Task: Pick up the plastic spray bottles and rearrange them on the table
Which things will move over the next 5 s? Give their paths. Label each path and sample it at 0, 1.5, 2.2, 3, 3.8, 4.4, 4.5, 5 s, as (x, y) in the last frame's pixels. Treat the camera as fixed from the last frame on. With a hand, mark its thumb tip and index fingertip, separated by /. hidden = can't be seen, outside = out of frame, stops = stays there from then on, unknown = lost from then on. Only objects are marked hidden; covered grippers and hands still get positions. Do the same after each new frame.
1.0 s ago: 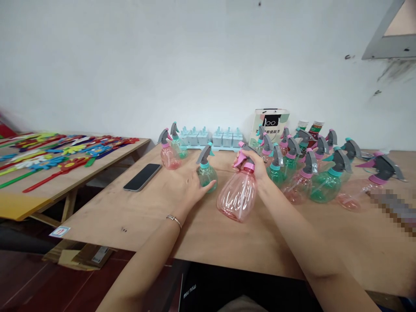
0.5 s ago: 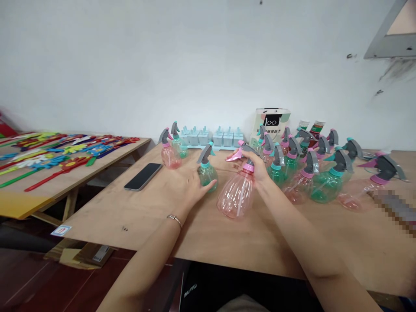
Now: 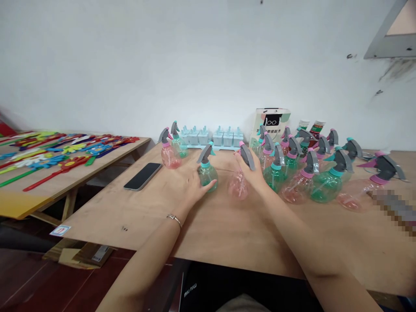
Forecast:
pink spray bottle: (241, 177) (239, 138) stops
green spray bottle: (207, 172) (215, 170) (232, 180) (230, 182) (228, 179) (238, 167) (239, 167) (242, 160)
pink spray bottle: (169, 152) (169, 152) (168, 148) (203, 165) stops
left hand: (214, 180)/(201, 164) (223, 186)/(208, 168) (182, 153)/(158, 145) (209, 173)/(200, 162) stops
right hand: (235, 155)/(236, 155) (206, 167)/(216, 148) (230, 153)/(224, 152) (232, 154)/(230, 154) (232, 155)/(229, 154) (238, 153)/(241, 143) (238, 154)/(245, 142) (235, 161)/(247, 149)

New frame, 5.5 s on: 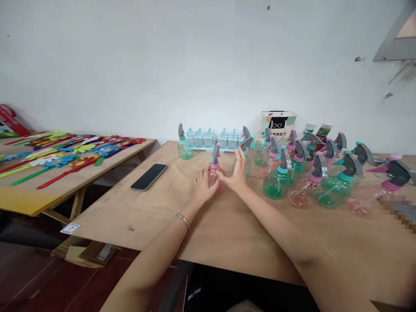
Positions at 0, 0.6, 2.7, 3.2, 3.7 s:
pink spray bottle: (215, 172) (225, 179) (231, 173) (238, 183) (255, 177)
right hand: (219, 171)/(236, 148) (218, 167)/(221, 156) (220, 165)/(221, 162) (223, 161)/(219, 162) (244, 148)/(242, 150)

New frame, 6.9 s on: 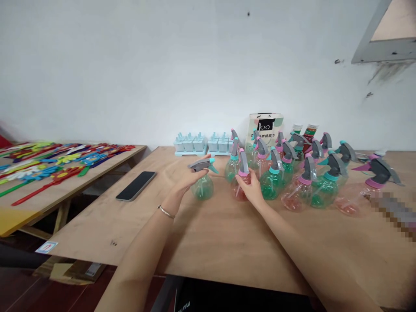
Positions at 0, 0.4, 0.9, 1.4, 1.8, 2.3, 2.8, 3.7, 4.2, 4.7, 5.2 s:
pink spray bottle: (243, 179) (242, 182) (243, 182) (243, 185) (243, 185) (243, 185) (243, 185) (243, 185) (235, 189) (233, 188) (213, 195)
green spray bottle: (202, 182) (200, 194) (201, 194) (208, 205) (210, 212) (203, 208) (206, 201) (173, 184) (171, 165) (170, 151) (168, 152)
left hand: (211, 169)/(212, 161) (207, 181)/(202, 164) (212, 182)/(213, 175) (210, 163)/(212, 172) (215, 168)/(218, 177) (216, 171)/(220, 176) (215, 168)/(218, 172) (182, 182)/(170, 173) unknown
right hand: (236, 177)/(242, 169) (236, 184)/(242, 176) (237, 184)/(242, 177) (238, 186)/(242, 180) (238, 186)/(243, 180) (238, 186)/(243, 179) (238, 186)/(243, 180) (238, 186)/(243, 180) (230, 195)/(235, 183) (225, 202)/(233, 182) (228, 195)/(230, 179)

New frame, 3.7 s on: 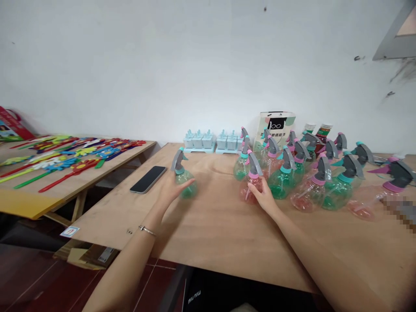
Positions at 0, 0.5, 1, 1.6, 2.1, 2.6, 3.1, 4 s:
green spray bottle: (242, 164) (242, 164) (242, 164) (242, 164) (243, 164) (245, 176) stops
pink spray bottle: (252, 183) (244, 185) (242, 184) (224, 190) (221, 188) (222, 191) (223, 195) (225, 194)
green spray bottle: (185, 179) (182, 161) (181, 147) stops
right hand: (248, 184)/(252, 178) (240, 191)/(244, 180) (235, 199)/(242, 179) (237, 192)/(239, 176) (234, 170)/(250, 163) (238, 187)/(251, 175) stops

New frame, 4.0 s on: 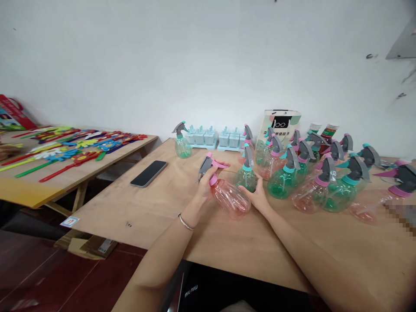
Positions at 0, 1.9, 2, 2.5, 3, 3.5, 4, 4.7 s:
pink spray bottle: (248, 142) (248, 142) (248, 142) (248, 142) (247, 148) (243, 151) (250, 168) (249, 170)
green spray bottle: (246, 174) (244, 178) (244, 178) (238, 183) (217, 192) (219, 192) (235, 202) (233, 211)
pink spray bottle: (228, 191) (171, 153) stops
left hand: (218, 165)/(220, 167) (181, 162)/(166, 154) (181, 164)/(164, 155) (223, 177)/(216, 155) (224, 175)/(225, 160) (216, 172)/(222, 164) (239, 165)/(238, 171) (241, 174)/(239, 181)
right hand: (239, 186)/(251, 173) (238, 187)/(250, 174) (238, 187)/(250, 174) (228, 198)/(241, 179) (238, 157)/(251, 150) (235, 160)/(250, 153) (240, 181)/(253, 168) (240, 181)/(253, 168)

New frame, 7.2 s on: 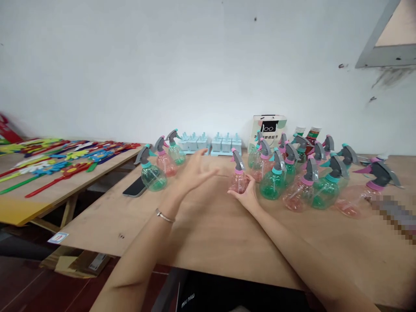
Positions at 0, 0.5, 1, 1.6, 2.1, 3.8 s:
pink spray bottle: (239, 176) (233, 186) (229, 188) (229, 186) (231, 186) hidden
green spray bottle: (272, 179) (272, 179) (275, 179) (273, 179) (273, 178) (256, 183)
left hand: (214, 169)/(206, 152) (242, 159)/(239, 160) (235, 149)/(238, 155) (236, 147)/(238, 156) (235, 147)/(235, 159) unknown
right hand: (228, 191)/(245, 174) (246, 190)/(255, 176) (265, 178)/(284, 168) (266, 178)/(287, 167) (267, 178)/(285, 168) (252, 185)/(263, 173)

